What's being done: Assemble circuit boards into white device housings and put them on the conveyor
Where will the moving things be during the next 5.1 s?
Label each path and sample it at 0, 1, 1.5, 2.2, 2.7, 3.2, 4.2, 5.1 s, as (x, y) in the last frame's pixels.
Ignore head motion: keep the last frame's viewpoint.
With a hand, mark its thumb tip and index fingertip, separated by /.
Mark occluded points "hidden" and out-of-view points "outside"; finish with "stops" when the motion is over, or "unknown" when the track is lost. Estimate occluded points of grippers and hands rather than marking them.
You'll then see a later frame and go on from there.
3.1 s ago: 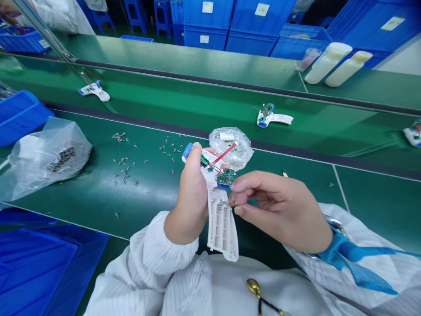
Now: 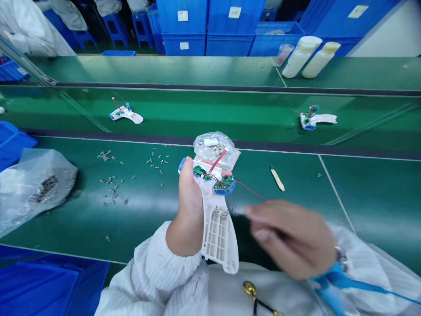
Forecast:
white housing with circuit board: (214, 206) (353, 148) hidden hidden (305, 188) hidden hidden hidden
white housing with circuit board: (317, 119) (352, 138) (340, 177) stops
left hand: (189, 156)/(212, 157) (232, 138)/(246, 141) (259, 150)/(274, 153) (251, 176)/(231, 152) (250, 231)/(254, 231) (234, 193)/(251, 175) (254, 190)/(238, 178) (270, 219)/(258, 188)
right hand: (257, 219)/(239, 207) (336, 141)/(337, 146) (318, 167)/(267, 172) (280, 183)/(248, 189) (273, 148)/(262, 154) (256, 158)/(243, 162) (271, 192)/(254, 206) (269, 198)/(270, 219)

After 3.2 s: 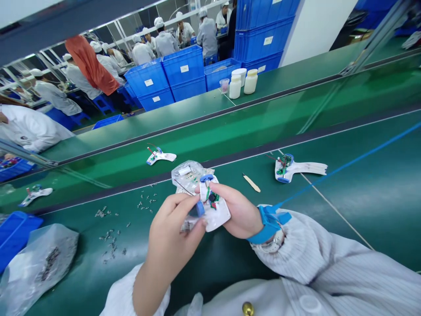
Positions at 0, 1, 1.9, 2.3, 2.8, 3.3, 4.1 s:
white housing with circuit board: (210, 204) hidden (223, 208) (225, 199) (227, 196) (221, 201) (261, 107)
white housing with circuit board: (161, 156) (161, 156) (161, 156) (161, 156) (161, 156) (161, 156) (212, 140)
left hand: (199, 216)/(204, 197) (189, 213)/(193, 203) (210, 230)/(203, 208) (217, 236)/(207, 208) (217, 232)/(210, 205) (226, 230)/(209, 198) (209, 230)/(213, 220)
right hand: (206, 182)/(198, 188) (202, 210)/(203, 223) (211, 214)/(217, 230) (216, 217)/(227, 234) (217, 216)/(230, 231) (220, 212)/(229, 227) (212, 143)/(212, 139)

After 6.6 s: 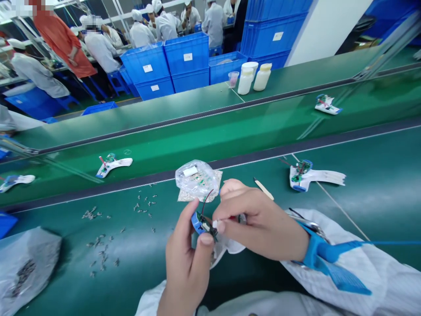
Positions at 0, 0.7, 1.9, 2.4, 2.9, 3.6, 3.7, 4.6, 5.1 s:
white housing with circuit board: (224, 237) (228, 248) (240, 243) (249, 127) stops
white housing with circuit board: (114, 165) (114, 165) (114, 165) (114, 165) (146, 200) (219, 279) (226, 280) (204, 233) (202, 230)
left hand: (207, 227)/(199, 202) (216, 237)/(213, 211) (230, 243)/(216, 208) (232, 258)/(229, 222) (198, 243)/(203, 227) (204, 222)/(213, 228) (213, 225)/(216, 236) (203, 223)/(192, 212) (189, 212)/(188, 210)
right hand: (215, 217)/(225, 237) (225, 224)/(247, 243) (231, 223)/(249, 241) (213, 140)/(217, 142) unknown

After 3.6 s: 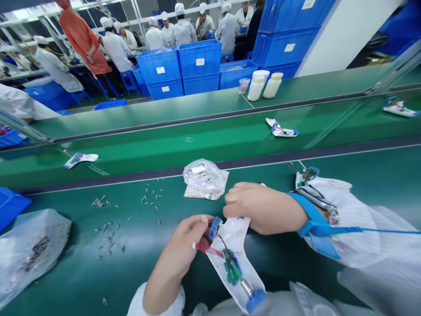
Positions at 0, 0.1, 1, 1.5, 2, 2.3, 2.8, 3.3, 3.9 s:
white housing with circuit board: (232, 256) (237, 259) (220, 212) (217, 205) (210, 199) (209, 198) hidden (239, 207) (233, 210)
left hand: (213, 214)/(219, 222) (221, 218)/(222, 230) (212, 215)/(202, 204) (199, 203)/(198, 202) (189, 203)/(192, 202) (193, 201)/(196, 200) (208, 219)/(206, 198) (214, 226)/(212, 202) (217, 229)/(211, 203)
right hand: (242, 215)/(238, 221) (244, 218)/(241, 224) (206, 213)/(213, 221) (218, 206)/(209, 209) (223, 224)/(205, 231) (213, 213)/(210, 223) (215, 207)/(226, 227) (223, 211)/(236, 230) (226, 214)/(241, 228)

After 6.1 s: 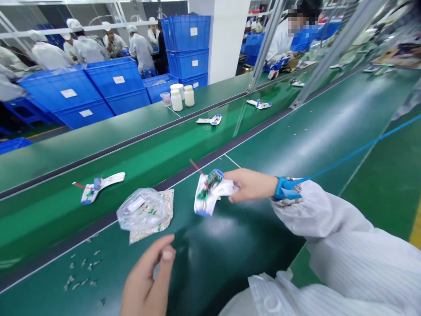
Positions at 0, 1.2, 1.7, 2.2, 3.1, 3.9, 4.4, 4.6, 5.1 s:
white housing with circuit board: (212, 190) (193, 259) (133, 244) (137, 297) outside (115, 312) (128, 297) (127, 302) (135, 303)
left hand: (170, 244)/(172, 238) (190, 264)/(180, 274) (147, 244)/(140, 223) (146, 277)/(126, 261) (111, 272)/(121, 264) (120, 267)/(122, 260) (146, 273)/(133, 251) (155, 283)/(142, 254) (156, 290)/(146, 259)
right hand: (231, 197)/(225, 190) (209, 228)/(210, 234) (173, 239)/(173, 244) (148, 232)/(146, 238) (150, 290)/(132, 308) (153, 284)/(166, 298) (143, 249)/(155, 258) (143, 265)/(159, 278) (152, 269)/(166, 288)

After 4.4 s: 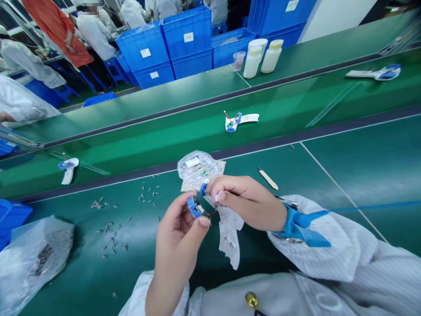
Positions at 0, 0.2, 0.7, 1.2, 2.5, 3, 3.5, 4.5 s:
white housing with circuit board: (225, 221) (227, 224) (230, 229) (225, 223) (231, 181) (299, 75) stops
white housing with circuit board: (241, 120) (241, 120) (241, 120) (241, 120) (241, 120) (307, 95) (290, 143) hidden
left hand: (207, 213)/(197, 193) (216, 224)/(207, 198) (218, 230)/(211, 203) (212, 217)/(198, 191) (215, 210)/(197, 180) unknown
right hand: (211, 194)/(216, 206) (212, 206)/(223, 222) (220, 213)/(230, 233) (213, 203)/(217, 218) (224, 165)/(220, 170) (279, 106)/(284, 103) (281, 162)/(289, 161) (258, 218)/(253, 211)

